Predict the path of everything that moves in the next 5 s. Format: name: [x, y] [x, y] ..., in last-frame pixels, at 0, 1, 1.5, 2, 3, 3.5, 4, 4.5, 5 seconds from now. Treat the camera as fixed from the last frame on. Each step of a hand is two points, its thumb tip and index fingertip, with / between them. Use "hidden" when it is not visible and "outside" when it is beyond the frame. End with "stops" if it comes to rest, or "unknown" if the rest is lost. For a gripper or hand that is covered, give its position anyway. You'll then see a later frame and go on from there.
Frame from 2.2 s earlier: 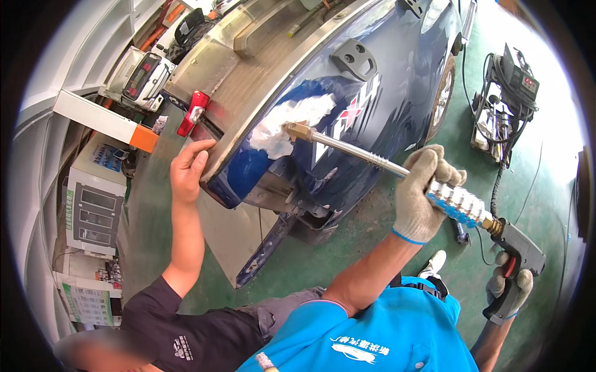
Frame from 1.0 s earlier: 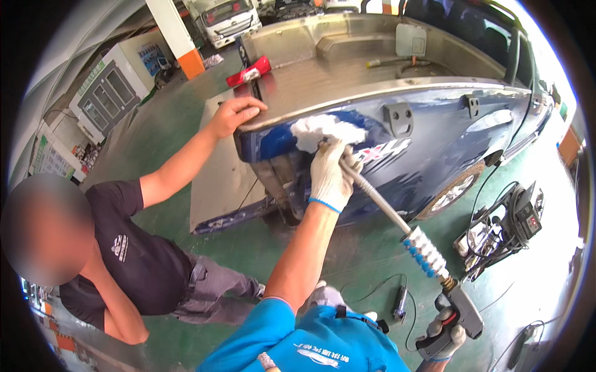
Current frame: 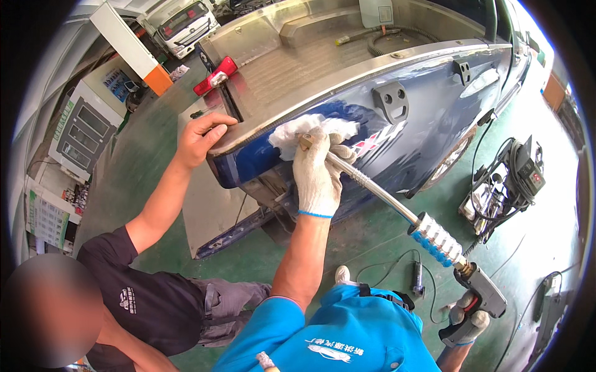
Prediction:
left hand: [320, 135]/[324, 130] [415, 208]/[441, 202] [299, 129]/[312, 141] [328, 123]/[330, 128] [325, 127]/[328, 132] [394, 190]/[412, 187] [418, 209]/[440, 196] [299, 119]/[308, 135] [319, 126]/[321, 139]
right hand: [474, 316]/[469, 292] [479, 322]/[476, 290] [484, 317]/[477, 291] [489, 317]/[480, 290] [487, 312]/[479, 296] [482, 315]/[477, 288] [495, 317]/[486, 279] [488, 314]/[480, 282] [481, 311]/[473, 290]

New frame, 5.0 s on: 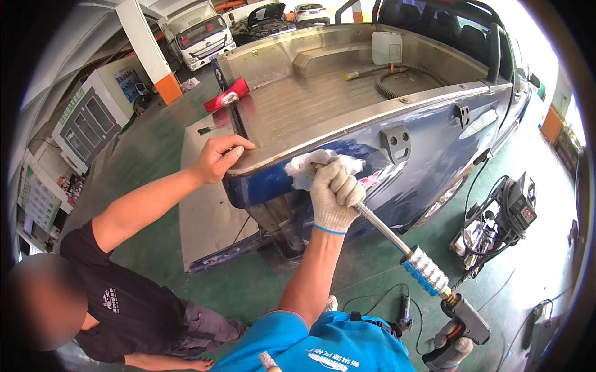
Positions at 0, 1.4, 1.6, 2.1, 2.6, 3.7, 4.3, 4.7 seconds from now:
left hand: [332, 161]/[332, 173] [416, 220]/[426, 222] [419, 231]/[433, 231] [318, 147]/[324, 168] [343, 157]/[344, 163] [360, 207]/[366, 203] [331, 197]/[318, 180] [361, 186]/[375, 189]
right hand: [468, 334]/[460, 316] [465, 345]/[461, 319] [467, 345]/[463, 317] [467, 348]/[467, 314] [471, 326]/[459, 315] [471, 330]/[465, 308] stops

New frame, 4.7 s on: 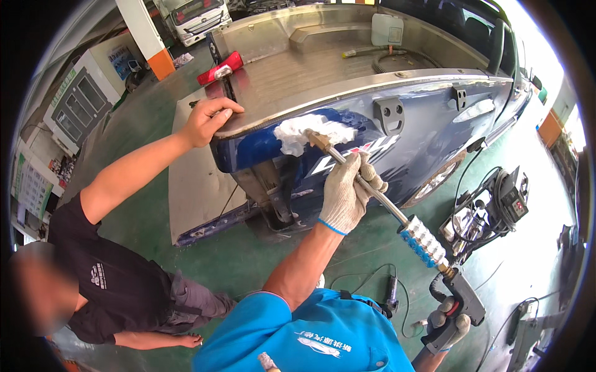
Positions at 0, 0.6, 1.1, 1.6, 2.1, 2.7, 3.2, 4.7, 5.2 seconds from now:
slide hammer dent puller with pistol grip: [403, 219] [403, 220] [402, 212] [409, 213] [410, 227] [408, 216] [408, 213] [393, 227] [388, 228]
left hand: [351, 154]/[366, 157] [349, 153]/[363, 155] [417, 201]/[426, 197] [364, 159]/[378, 160] [317, 118]/[328, 129] [329, 120]/[329, 125] [329, 123]/[332, 124] [407, 221]/[417, 210] [401, 221]/[410, 210]
right hand: [461, 317]/[456, 293] [462, 318]/[456, 298] [473, 314]/[459, 293] [481, 312]/[467, 295] [468, 329]/[464, 305] [470, 318]/[459, 302] [475, 322]/[468, 295] [444, 330]/[443, 305] [444, 326]/[440, 303]

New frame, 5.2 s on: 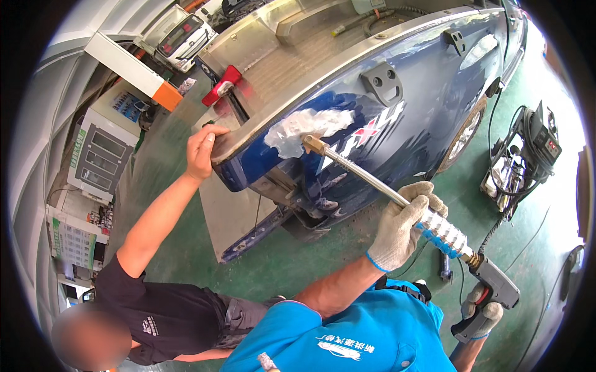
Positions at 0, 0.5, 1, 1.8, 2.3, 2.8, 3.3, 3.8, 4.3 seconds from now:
slide hammer dent puller with pistol grip: [413, 208] [416, 202] [420, 200] [420, 194] [430, 202] stops
left hand: [423, 200]/[431, 185] [428, 196]/[436, 182] [432, 194]/[438, 180] [429, 180]/[442, 171] [314, 113]/[322, 128] [325, 119]/[328, 127] [329, 121]/[340, 125] [422, 171]/[436, 176] [315, 114]/[326, 128]
right hand: [488, 306]/[484, 279] [488, 306]/[483, 281] [493, 305]/[485, 282] [504, 298]/[493, 270] [510, 303]/[505, 276] [501, 296]/[490, 276] [505, 293]/[493, 272] [502, 299]/[495, 265] [509, 294]/[500, 263]

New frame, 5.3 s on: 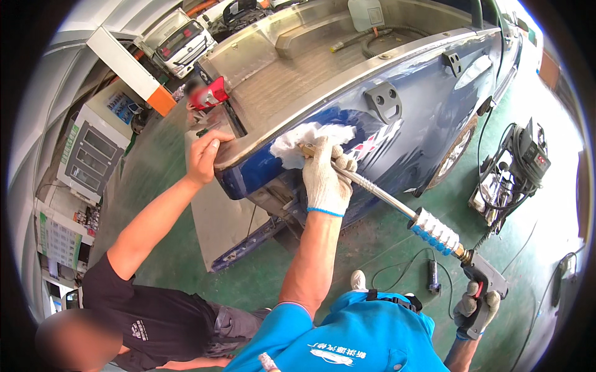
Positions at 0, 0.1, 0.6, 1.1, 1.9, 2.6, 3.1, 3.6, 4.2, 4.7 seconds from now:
slide hammer dent puller with pistol grip: [410, 214] [411, 213] [410, 218] [417, 222] [422, 212] [416, 211] [414, 210] [413, 213] [417, 211] [415, 217]
left hand: [324, 136]/[329, 146] [325, 135]/[330, 148] [317, 138]/[326, 146] [389, 173]/[400, 192] [312, 128]/[318, 145] [319, 133]/[325, 138] [318, 134]/[324, 139] [388, 175]/[402, 169] [388, 177]/[405, 169] [291, 124]/[305, 134]
right hand: [491, 292]/[475, 272] [492, 293]/[477, 272] [487, 303]/[476, 276] [489, 303]/[478, 278] [502, 299]/[489, 275] [501, 289]/[486, 269] [496, 295]/[484, 272] [496, 299]/[484, 272] [502, 298]/[489, 271] [497, 306]/[484, 281]

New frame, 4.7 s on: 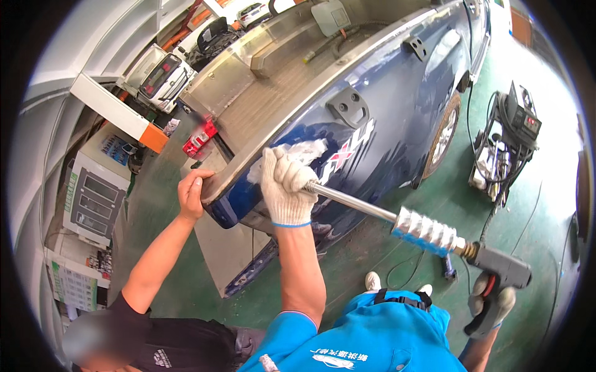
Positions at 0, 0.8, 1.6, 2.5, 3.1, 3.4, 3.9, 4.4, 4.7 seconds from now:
slide hammer dent puller with pistol grip: [395, 219] [399, 217] [400, 215] [394, 213] [410, 207] [403, 206] [404, 220] [396, 215] [396, 216]
left hand: [263, 152]/[275, 159] [327, 170]/[336, 165] [330, 171]/[334, 162] [393, 190]/[401, 182] [303, 150]/[314, 155] [278, 153]/[288, 161] [300, 159]/[302, 161] [296, 157]/[298, 155] [294, 157]/[297, 157]
right hand: [505, 289]/[488, 265] [483, 289]/[472, 269] [490, 282]/[476, 267] [493, 286]/[481, 265] [511, 272]/[490, 262] [518, 262]/[494, 255] [496, 286]/[483, 266] [489, 287]/[477, 263] [489, 285]/[475, 269]

